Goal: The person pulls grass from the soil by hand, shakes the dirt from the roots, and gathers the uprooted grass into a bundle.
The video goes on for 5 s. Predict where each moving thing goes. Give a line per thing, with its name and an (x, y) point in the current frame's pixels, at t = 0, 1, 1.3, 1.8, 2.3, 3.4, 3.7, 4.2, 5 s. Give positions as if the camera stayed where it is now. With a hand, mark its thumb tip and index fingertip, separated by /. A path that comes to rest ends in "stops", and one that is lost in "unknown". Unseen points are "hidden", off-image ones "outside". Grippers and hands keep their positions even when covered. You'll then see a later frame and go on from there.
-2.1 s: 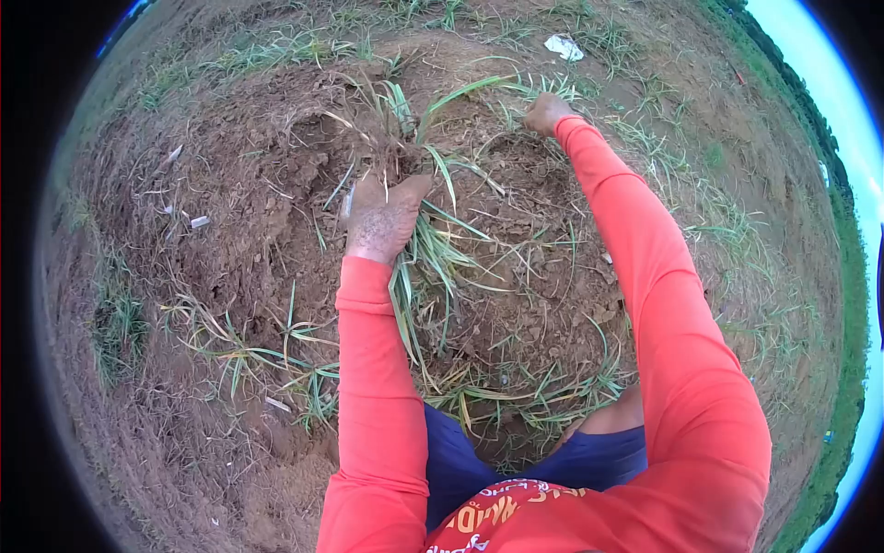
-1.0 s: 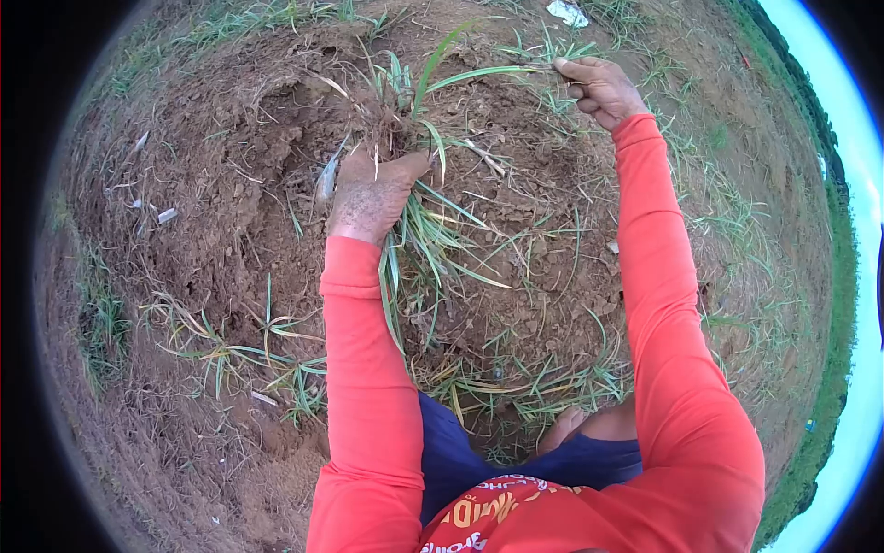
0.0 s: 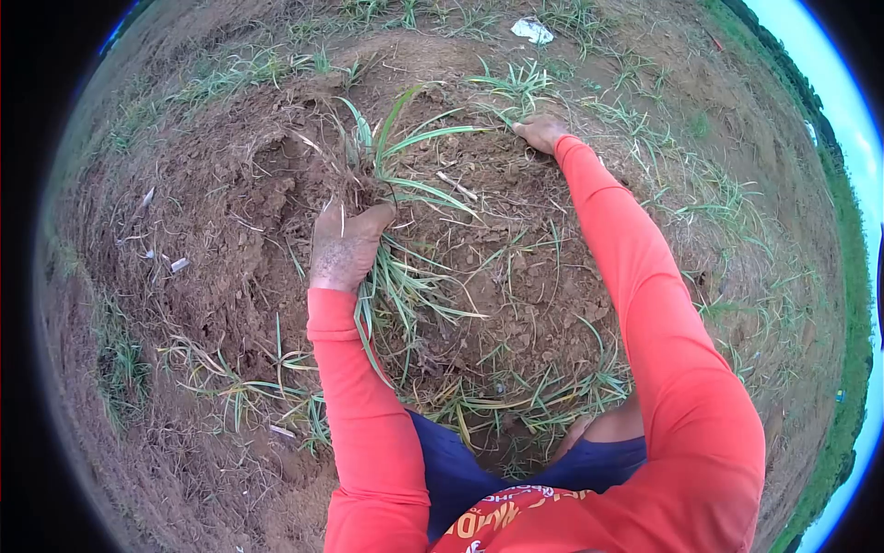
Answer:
bundle of uprooted grass: (383, 228) (375, 230) (379, 227) (410, 222) (448, 220) (331, 312) (305, 303) (323, 300) (388, 297)
small grass tuft: (519, 116) (526, 118) (533, 119) (564, 129) (579, 159) hidden hidden hidden hidden
left hand: (387, 210)/(380, 196) (379, 211)/(372, 196) (386, 207)/(376, 194) (423, 201)/(409, 188) (459, 181)/(458, 184) (319, 263)/(311, 259) (283, 265)/(285, 267) (313, 263)/(310, 256) (409, 261)/(399, 250)
right hand: (510, 128)/(523, 126) (529, 133)/(538, 126) (544, 107)/(548, 111) (566, 139)/(576, 136) (586, 145)/(578, 140) (515, 256)/(505, 239) (519, 247)/(513, 238) (540, 229)/(543, 220) (512, 295)/(510, 274)

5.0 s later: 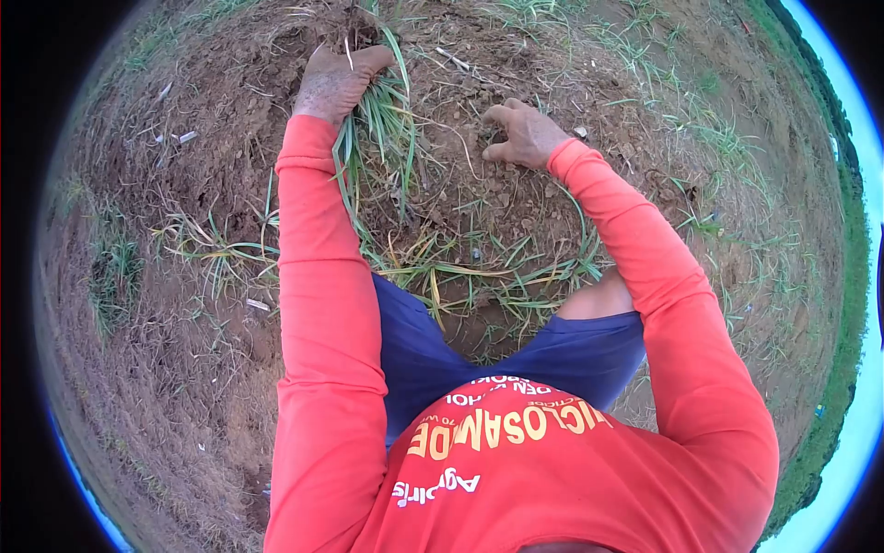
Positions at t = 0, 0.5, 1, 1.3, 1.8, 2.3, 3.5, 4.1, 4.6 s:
bundle of uprooted grass: (373, 91) (347, 95) (303, 99) (350, 104) (374, 105) (364, 111) (371, 123) (366, 126) (398, 104)
thin grass sprig: hidden hidden hidden hidden hidden hidden (478, 194) (504, 157) (575, 123)
left hand: (395, 56)/(389, 58) (354, 58)/(345, 61) (316, 59)/(304, 71) (375, 72)/(369, 67) (385, 66)/(379, 71) (377, 62)/(380, 54) (360, 74)/(355, 57) (379, 66)/(375, 52) (423, 68)/(419, 69)
right hand: (492, 138)/(492, 122) (490, 138)/(493, 128) (495, 118)/(501, 115) (502, 95)/(504, 93) (499, 157)/(496, 146) (499, 136)/(502, 134) (489, 206)/(492, 199) (525, 164)/(533, 163) (600, 133)/(605, 139)

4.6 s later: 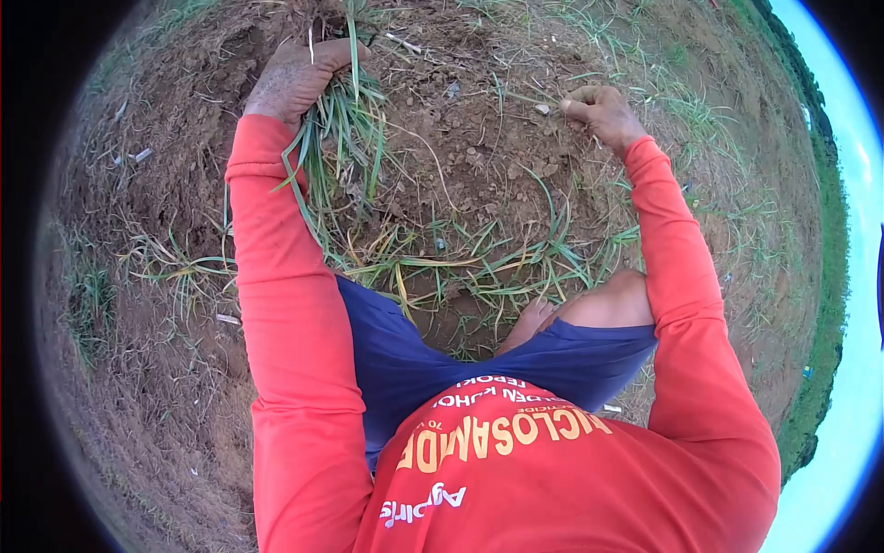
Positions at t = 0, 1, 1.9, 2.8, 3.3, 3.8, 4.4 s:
bundle of uprooted grass: (340, 94) (403, 74) (410, 74) (411, 94) (533, 139) (508, 120) (477, 115)
left hand: (363, 53)/(361, 55) (434, 56)/(424, 45) (433, 53)/(419, 56) (436, 70)/(427, 65) (553, 109)/(553, 116) (524, 82)/(522, 82) (498, 76)/(493, 72)
right hand: (563, 107)/(569, 114) (601, 70)/(603, 73) (620, 78)/(629, 78) (631, 115)/(632, 109) (588, 127)/(583, 121) (666, 203)/(671, 202) (701, 198)/(701, 202)

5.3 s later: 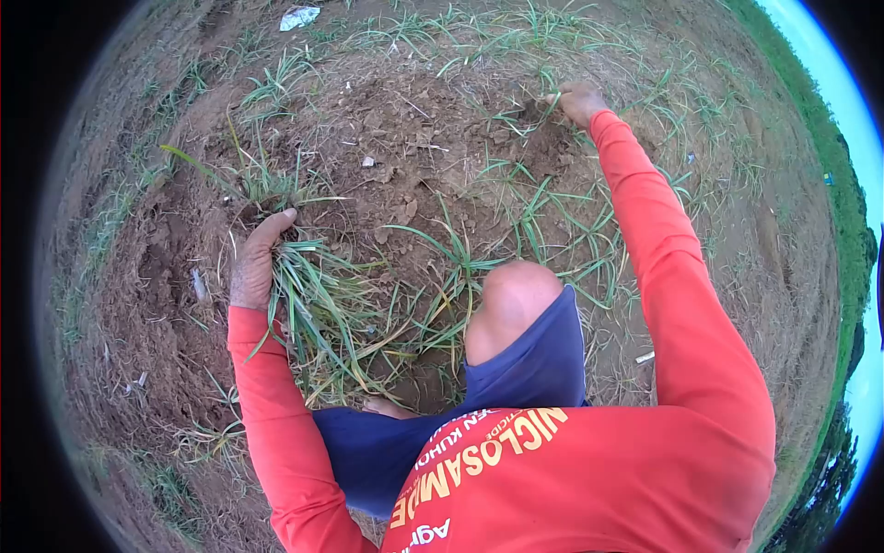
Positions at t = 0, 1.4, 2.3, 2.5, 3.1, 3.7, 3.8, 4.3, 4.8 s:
bundle of uprooted grass: (293, 254) (272, 253) (383, 227) (334, 231) (271, 256) (272, 265) (276, 259) (321, 250) (336, 243)
grass sprig with pale root: hidden hidden hidden (611, 117) (612, 116) (595, 122) (611, 105) (548, 103) hidden
left hand: (289, 216)/(295, 215) (258, 214)/(269, 221) (370, 186)/(370, 187) (324, 188)/(326, 187) (256, 216)/(258, 209) (252, 223)/(256, 216) (258, 218)/(263, 210) (314, 207)/(318, 205) (325, 212)/(332, 213)
right hand: (546, 101)/(557, 105) (558, 67)/(560, 64) (469, 160)/(463, 155) (561, 121)/(572, 117) (574, 129)/(580, 127) (602, 118)/(600, 122) (621, 102)/(620, 105) (564, 108)/(558, 108) (464, 138)/(465, 127)

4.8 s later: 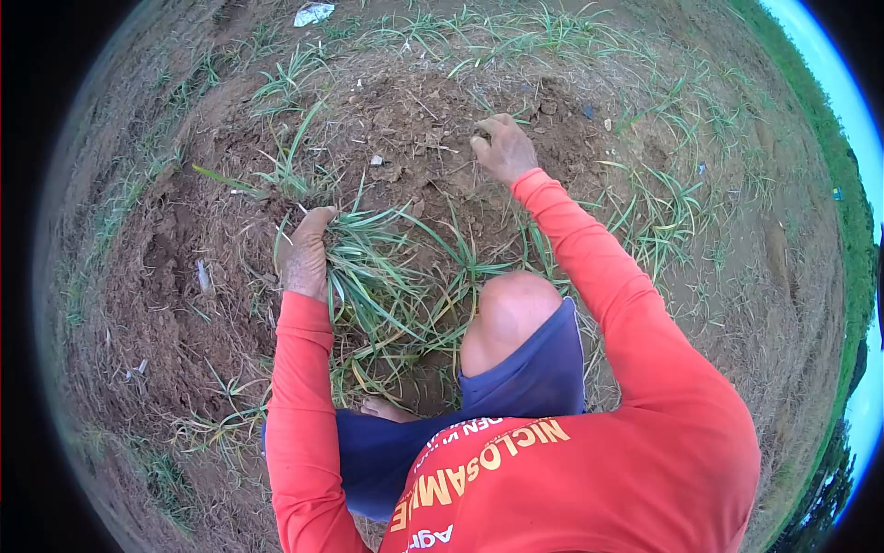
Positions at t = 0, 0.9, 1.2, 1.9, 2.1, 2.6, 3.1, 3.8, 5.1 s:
bundle of uprooted grass: (340, 241) (283, 238) (283, 238) (327, 241) (367, 238) (273, 245) (244, 258) (245, 267) (230, 253)
small grass tuft: (503, 113) (507, 114) (520, 102) (454, 110) (365, 174) hidden hidden hidden hidden
left hand: (330, 209)/(337, 210) (268, 205)/(275, 204) (270, 205)/(279, 203) (326, 210)/(335, 208) (366, 214)/(372, 209) (267, 218)/(275, 213) (235, 225)/(245, 223) (236, 240)/(241, 240) (217, 222)/(225, 222)
right hand: (474, 139)/(475, 129) (511, 121)/(514, 116) (534, 94)/(538, 93) (463, 120)/(465, 119) (377, 195)/(372, 184) (460, 60)/(469, 63) (475, 73)/(482, 68) (501, 51)/(505, 49) (481, 64)/(485, 62)

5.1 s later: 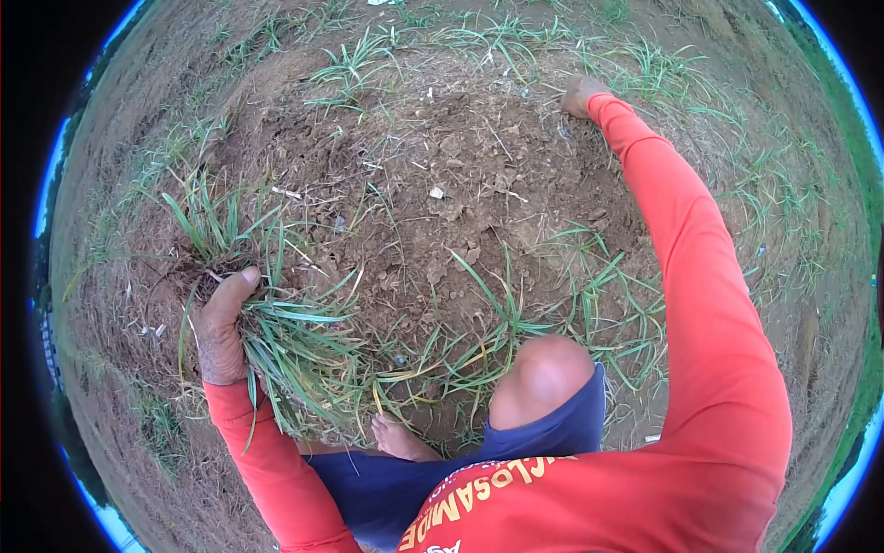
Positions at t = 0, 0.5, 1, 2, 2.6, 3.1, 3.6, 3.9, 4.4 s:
bundle of uprooted grass: (260, 307) (276, 298) (278, 294) (451, 298) (401, 306) (471, 308) (422, 289) (416, 286) (406, 285)
left hand: (246, 273)/(255, 266) (257, 260)/(267, 258) (264, 258)/(279, 259) (444, 238)/(439, 230) (391, 268)/(400, 266) (467, 273)/(476, 273) (412, 254)/(417, 253) (401, 250)/(409, 251) (394, 248)/(400, 250)
right hand: (570, 99)/(574, 96) (574, 115)/(579, 113) (609, 86)/(621, 86) (453, 285)/(444, 274) (634, 120)/(637, 123) (478, 277)/(480, 279) (590, 91)/(591, 91) (598, 105)/(598, 100) (604, 99)/(611, 93)

